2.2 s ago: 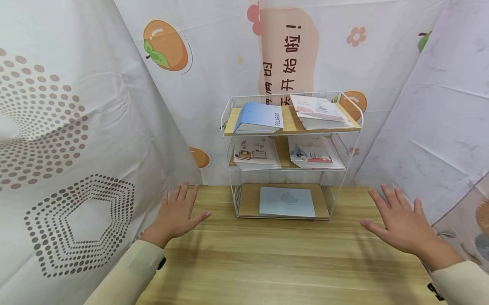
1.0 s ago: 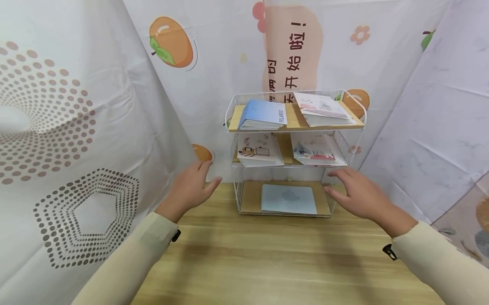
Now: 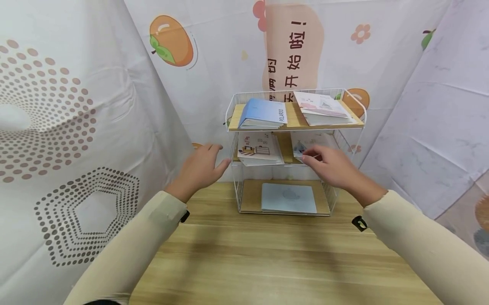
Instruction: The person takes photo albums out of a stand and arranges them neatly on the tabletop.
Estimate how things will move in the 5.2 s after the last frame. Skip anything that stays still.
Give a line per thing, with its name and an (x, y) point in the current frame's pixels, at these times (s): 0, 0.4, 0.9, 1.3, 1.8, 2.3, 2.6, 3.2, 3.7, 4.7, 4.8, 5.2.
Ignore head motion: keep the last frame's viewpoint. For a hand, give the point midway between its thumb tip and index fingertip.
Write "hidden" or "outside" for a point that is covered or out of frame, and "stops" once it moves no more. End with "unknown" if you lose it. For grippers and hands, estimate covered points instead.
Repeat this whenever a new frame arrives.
blue Polaroid photo album: (264, 113) (264, 113) (264, 113) (264, 113) (262, 114) (263, 114) (263, 117) (264, 118) (263, 120) (261, 128) (260, 129) (256, 135)
left hand: (223, 155) (229, 145) (233, 133) (234, 122) (235, 119) (234, 121) (234, 125) (240, 128) (244, 128) (238, 136) (238, 138) (235, 144)
right hand: (301, 156) (295, 148) (287, 137) (284, 130) (279, 125) (277, 126) (278, 129) (280, 125) (279, 125) (275, 138) (274, 140) (269, 148)

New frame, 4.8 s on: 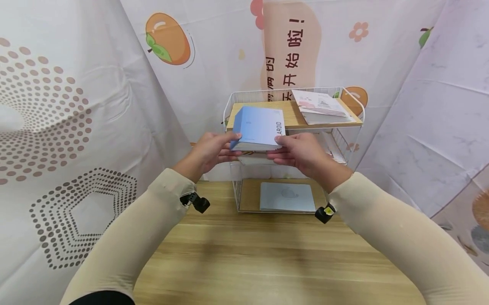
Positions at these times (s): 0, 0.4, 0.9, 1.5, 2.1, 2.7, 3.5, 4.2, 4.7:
blue Polaroid photo album: (258, 128) (255, 134) (250, 141) (241, 157) (229, 178) (220, 198) (210, 221) (203, 235) (198, 239)
left hand: (236, 137) (233, 144) (228, 155) (218, 172) (207, 193) (198, 211) (188, 234) (179, 249) (174, 256)
right hand: (273, 139) (268, 147) (263, 160) (254, 178) (241, 200) (230, 220) (218, 242) (210, 257) (205, 262)

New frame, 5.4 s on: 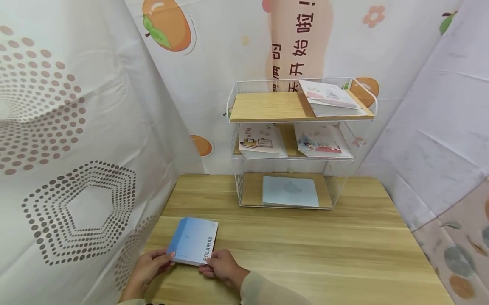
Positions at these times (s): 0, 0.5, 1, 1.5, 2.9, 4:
blue Polaroid photo album: (193, 241) (190, 244) (192, 239) (194, 234) (194, 236) (202, 243)
left hand: (168, 256) (165, 260) (165, 256) (167, 253) (164, 256) (164, 246)
right hand: (201, 264) (198, 270) (200, 264) (201, 259) (203, 260) (215, 259)

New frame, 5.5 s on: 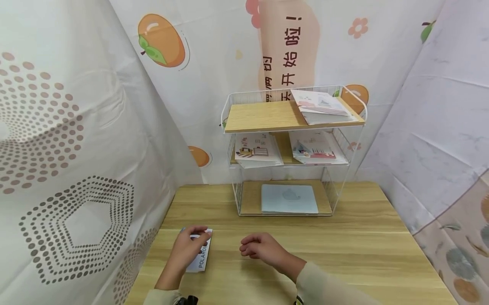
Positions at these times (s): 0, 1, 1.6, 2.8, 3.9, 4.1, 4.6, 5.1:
left hand: (206, 233) (232, 212) (243, 198) (255, 170) (277, 150) (278, 146) (287, 133) (297, 119)
right hand: (241, 248) (257, 228) (268, 214) (297, 180) (327, 147) (332, 142) (346, 127) (353, 120)

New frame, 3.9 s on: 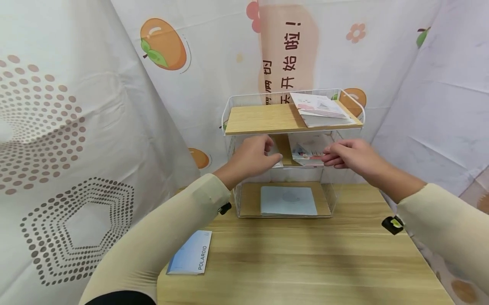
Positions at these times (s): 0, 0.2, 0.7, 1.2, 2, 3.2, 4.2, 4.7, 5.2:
white and pink illustrated photo album: (320, 108) (320, 108) (320, 108) (320, 108) (322, 109) (325, 113) (325, 115) (326, 117) (327, 119)
left hand: (277, 151) (278, 148) (287, 135) (297, 121) (306, 111) (308, 114) (311, 123) (313, 127) (313, 123)
right hand: (326, 149) (331, 144) (345, 129) (351, 123) (357, 116) (361, 124) (351, 122) (352, 126) (353, 126)

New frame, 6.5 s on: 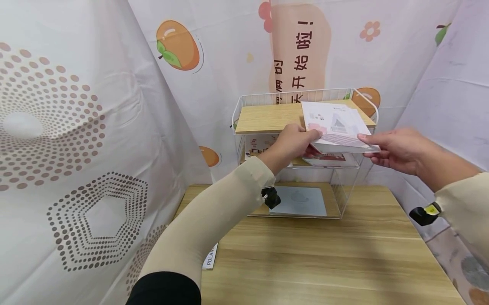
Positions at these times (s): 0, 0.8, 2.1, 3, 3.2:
white and pink illustrated photo album: (337, 126) (331, 138) (316, 155) (299, 183) (297, 188)
left hand: (321, 138) (313, 151) (297, 173) (279, 200) (275, 206)
right hand: (360, 139) (354, 156) (341, 173) (322, 200) (318, 206)

